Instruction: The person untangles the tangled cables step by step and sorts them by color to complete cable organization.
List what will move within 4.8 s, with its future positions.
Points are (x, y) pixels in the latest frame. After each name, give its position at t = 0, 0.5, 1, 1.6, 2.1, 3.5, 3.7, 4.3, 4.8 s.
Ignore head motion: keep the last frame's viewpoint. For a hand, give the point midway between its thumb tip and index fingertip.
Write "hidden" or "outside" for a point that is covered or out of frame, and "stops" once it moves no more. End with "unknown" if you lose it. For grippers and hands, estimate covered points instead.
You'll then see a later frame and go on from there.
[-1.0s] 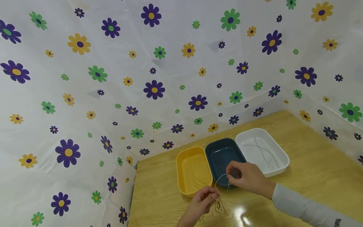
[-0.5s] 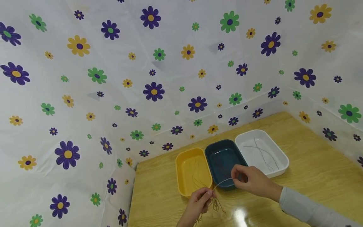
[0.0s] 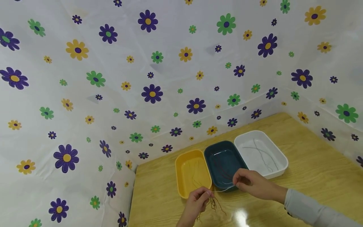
bundle of tangled colored wires: (212, 199) (211, 200) (209, 201) (204, 202) (205, 205) (209, 208) (209, 208) (208, 208) (209, 205)
thin white wire: (228, 189) (224, 192) (227, 195) (231, 187) (232, 181) (229, 187) (234, 190) (238, 192) (247, 189)
left hand: (205, 188) (204, 189) (203, 191) (198, 190) (199, 194) (203, 196) (202, 196) (202, 196) (206, 197)
right hand: (225, 180) (220, 185) (229, 187) (241, 179) (242, 173) (235, 183) (238, 185) (245, 183) (253, 184)

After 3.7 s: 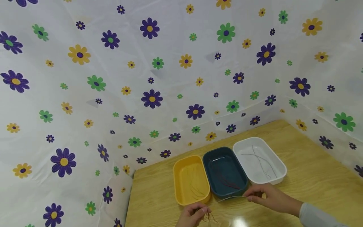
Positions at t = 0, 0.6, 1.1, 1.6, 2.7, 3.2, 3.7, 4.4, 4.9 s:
bundle of tangled colored wires: (207, 216) (206, 215) (208, 212) (209, 204) (215, 205) (216, 206) (212, 199) (213, 200) (216, 202)
thin white wire: (233, 197) (237, 199) (246, 196) (257, 159) (246, 162) (241, 166) stops
left hand: (201, 202) (200, 203) (204, 203) (207, 195) (213, 197) (211, 198) (210, 190) (211, 189) (211, 195)
right hand: (237, 191) (244, 189) (251, 191) (261, 162) (246, 170) (243, 171) (222, 186) (211, 196) (213, 187)

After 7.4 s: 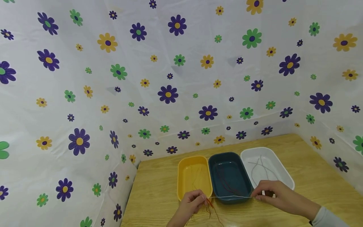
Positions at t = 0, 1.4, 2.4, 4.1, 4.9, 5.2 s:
thin white wire: (233, 196) (236, 194) (246, 171) hidden (252, 177) hidden
right hand: (243, 191) (248, 186) (258, 175) unknown

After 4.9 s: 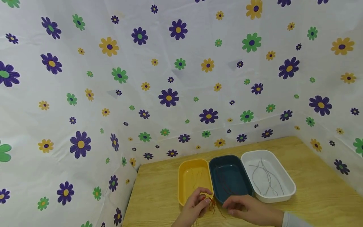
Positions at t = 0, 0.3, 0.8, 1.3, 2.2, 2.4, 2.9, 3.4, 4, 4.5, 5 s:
bundle of tangled colored wires: (208, 200) (213, 201) (219, 203) (221, 208) (214, 206) (214, 209) (213, 215) (211, 216) (208, 213) (204, 211) (202, 211)
thin yellow wire: hidden hidden (217, 198) (221, 199) (224, 197) (225, 203) (231, 207) (230, 206) (230, 201) (230, 188) (225, 173)
left hand: (203, 190) (205, 192) (211, 194) (211, 198) (204, 197) (204, 198) (206, 205) (207, 205) (204, 202) (197, 192) (193, 190)
right hand: (218, 202) (216, 200) (216, 195) (218, 195) (227, 193) (229, 197) (237, 195) (237, 197) (239, 193) (238, 186) (232, 171)

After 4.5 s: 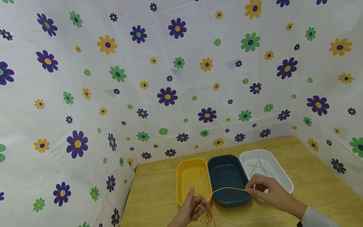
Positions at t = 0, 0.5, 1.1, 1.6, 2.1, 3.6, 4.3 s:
bundle of tangled colored wires: (204, 211) (202, 211) (207, 212) (206, 210) (208, 212) (217, 204) (214, 209)
thin yellow wire: (230, 188) (224, 172) (200, 177) (193, 187) (193, 188) hidden hidden
thin red wire: hidden hidden hidden hidden hidden (219, 200) (225, 189)
left hand: (196, 192) (193, 190) (199, 201) (199, 200) (201, 200) (210, 194) (205, 199)
right hand: (238, 185) (231, 170) (206, 174) (196, 188) (203, 188) (213, 198) (221, 186)

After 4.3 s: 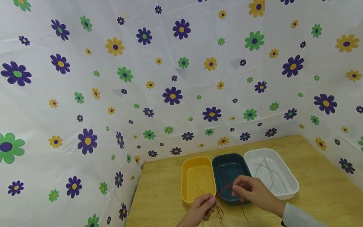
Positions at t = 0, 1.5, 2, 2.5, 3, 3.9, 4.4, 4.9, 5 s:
bundle of tangled colored wires: (217, 206) (212, 205) (212, 205) (211, 204) (210, 206) (210, 206) (209, 202) (207, 200) (205, 200)
thin red wire: (228, 187) (237, 199) (240, 199) (244, 198) (245, 198) (247, 199) (248, 195) (247, 191) (252, 180)
left hand: (209, 196) (205, 196) (205, 196) (203, 194) (204, 196) (205, 196) (204, 191) (203, 188) (202, 187)
right hand: (224, 183) (244, 193) (248, 194) (259, 193) (263, 192) (268, 195) (268, 191) (262, 186) (260, 180)

